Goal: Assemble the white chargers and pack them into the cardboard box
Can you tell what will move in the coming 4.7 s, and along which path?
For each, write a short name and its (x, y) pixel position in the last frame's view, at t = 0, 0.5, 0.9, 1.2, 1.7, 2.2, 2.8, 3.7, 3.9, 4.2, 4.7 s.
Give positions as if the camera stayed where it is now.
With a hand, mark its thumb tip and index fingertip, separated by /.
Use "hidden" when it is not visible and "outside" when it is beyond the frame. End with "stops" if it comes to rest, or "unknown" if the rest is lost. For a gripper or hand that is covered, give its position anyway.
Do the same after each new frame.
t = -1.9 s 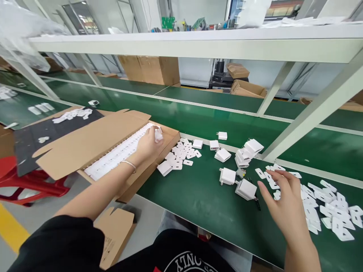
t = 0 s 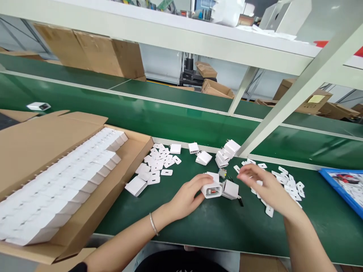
white charger: (212, 190) (203, 184) (204, 182) (205, 184) (206, 188) (202, 185) (202, 185) (200, 187) (201, 187) (202, 189) (202, 190)
white slotted cover plate: (238, 169) (238, 172) (239, 167) (250, 170) (208, 189) (202, 186) (201, 190) (200, 191) (201, 191) (202, 193) (202, 194)
left hand: (205, 190)/(215, 183) (203, 188)/(208, 178) (204, 188)/(208, 179) (203, 189)/(208, 181) (206, 193)/(210, 184) (196, 186)/(204, 183) (196, 184)/(205, 180) (197, 184)/(205, 182) (198, 185)/(206, 182) (199, 188)/(206, 184) (195, 192)/(206, 186)
right hand: (237, 175)/(237, 174) (235, 169)/(236, 170) (239, 167)/(237, 165) (247, 167)/(244, 163) (210, 186)/(206, 187) (204, 184)/(201, 182) (203, 184)/(200, 182) (195, 195)/(197, 180) (196, 199)/(197, 179) (199, 196)/(198, 181) (205, 189)/(199, 184)

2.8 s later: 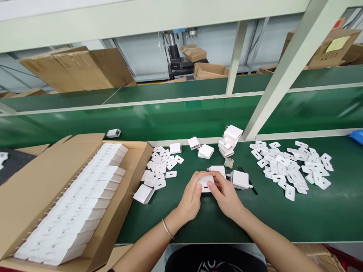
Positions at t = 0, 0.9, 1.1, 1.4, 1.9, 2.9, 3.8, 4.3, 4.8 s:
white charger: (206, 183) (205, 185) (205, 185) (206, 187) (206, 189) (205, 186) (206, 186) (203, 188) (193, 173)
white slotted cover plate: (206, 188) (205, 188) (206, 189) (207, 190) (206, 193) (206, 193) (206, 190) (203, 194) (193, 174)
left hand: (199, 183)/(209, 176) (200, 183)/(209, 178) (201, 184)/(210, 178) (202, 187)/(211, 180) (197, 194)/(210, 182) (202, 189)/(211, 183) (202, 192)/(210, 180) (199, 191)/(206, 183) (184, 171)/(194, 169)
right hand: (207, 181)/(205, 178) (200, 194)/(200, 177) (203, 197)/(200, 176) (205, 194)/(202, 178) (208, 187)/(203, 181) (209, 186)/(203, 181) (204, 189)/(204, 180) (213, 199)/(210, 175) (262, 116)/(260, 110)

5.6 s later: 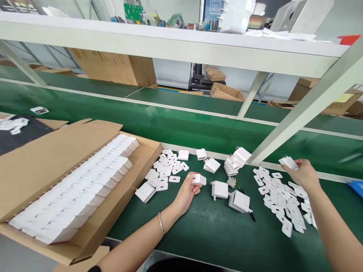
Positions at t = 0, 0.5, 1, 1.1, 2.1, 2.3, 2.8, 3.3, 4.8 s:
white charger: (199, 180) (197, 183) (204, 192) (204, 193) (208, 219) (211, 224) (208, 226) (200, 229) (132, 155)
white charger: (289, 162) (224, 190) stops
white slotted cover plate: (196, 180) (195, 183) (203, 193) (203, 193) (207, 234) (210, 237) (208, 227) (200, 232) hidden
left hand: (195, 173)/(198, 177) (200, 181)/(200, 181) (199, 187)/(206, 187) (200, 188)/(207, 189) (197, 237)/(218, 219) (199, 237)/(221, 223) (199, 223)/(215, 220) (196, 229)/(205, 222) (134, 156)/(135, 156)
right hand: (278, 164)/(294, 164) (227, 195)/(226, 183) (207, 197)/(206, 183) (205, 197)/(203, 185) (206, 228)/(210, 201) (214, 231)/(211, 204) (215, 217)/(206, 219) (200, 230)/(198, 224) unknown

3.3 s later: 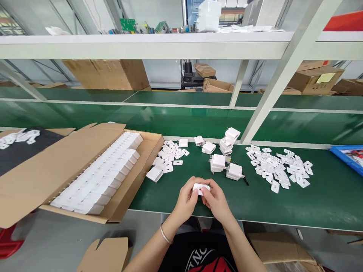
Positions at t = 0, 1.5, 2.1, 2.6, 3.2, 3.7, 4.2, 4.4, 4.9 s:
white charger: (201, 188) (138, 147) hidden hidden hidden hidden hidden hidden hidden
white charger: (218, 161) (218, 161) (218, 161) (220, 165) (213, 178) (205, 177) (214, 181) (214, 180) (215, 176)
white slotted cover plate: hidden hidden hidden (249, 174) (250, 174) (254, 170) (226, 181) (214, 181) (215, 181)
left hand: (198, 186)/(206, 184) (141, 147)/(141, 148) (206, 163)/(208, 151) (222, 170)/(223, 157) (211, 182)/(221, 171) (207, 186)/(211, 172) (204, 178)/(219, 177) (213, 179)/(221, 177) (212, 177)/(220, 168)

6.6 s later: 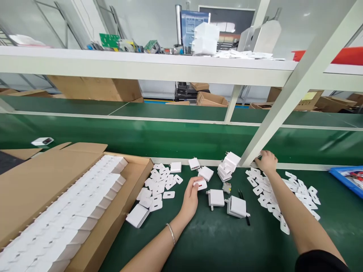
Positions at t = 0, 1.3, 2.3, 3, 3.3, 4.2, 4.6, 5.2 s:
white charger: (200, 184) (216, 227) (223, 230) (225, 231) (222, 223) (207, 198) (198, 208) (211, 212)
white slotted cover plate: (200, 185) (212, 225) (218, 227) (219, 231) (218, 224) (213, 226) (198, 214) (176, 196)
left hand: (197, 180)/(202, 181) (212, 236)/(224, 222) (216, 224)/(229, 225) (216, 230)/(230, 226) (219, 234)/(228, 220) (206, 208)/(204, 207) (199, 218)/(196, 215) (204, 203)/(213, 202)
right hand: (254, 154)/(259, 152) (217, 227)/(215, 209) (234, 234)/(224, 215) (234, 235)/(226, 213) (233, 227)/(221, 209) (218, 212)/(213, 208) (215, 205)/(197, 201) (270, 202)/(260, 195)

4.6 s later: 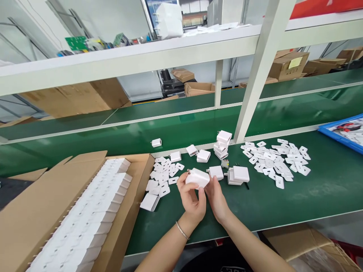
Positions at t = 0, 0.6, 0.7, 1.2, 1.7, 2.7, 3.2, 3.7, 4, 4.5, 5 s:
white charger: (197, 179) (210, 182) (210, 183) (211, 181) (209, 181) (209, 188) (200, 175) (201, 176) (201, 174) (205, 180) (206, 182)
white charger: (157, 143) (157, 143) (157, 143) (157, 143) (157, 143) (157, 143) (157, 143) (223, 141) (244, 141) (231, 150) (231, 150)
white slotted cover plate: (203, 190) (180, 179) stops
white slotted cover plate: hidden (259, 168) (259, 167) (240, 170) (211, 181) (209, 194) (198, 177) (200, 177) (200, 175) (205, 182) (207, 188)
left hand: (199, 186)/(197, 186) (202, 175)/(212, 175) (202, 175)/(212, 178) (204, 173)/(213, 179) (204, 176)/(212, 177) (207, 194)/(213, 188) (195, 174)/(201, 174) (199, 171)/(203, 173) (193, 171)/(202, 172) (200, 180)/(207, 174) (203, 185)/(211, 179)
right hand: (211, 174)/(197, 176) (265, 166)/(256, 162) (262, 166)/(256, 164) (240, 173)/(237, 168) (212, 182)/(206, 176) (208, 193)/(209, 186) (253, 118)/(251, 119) unknown

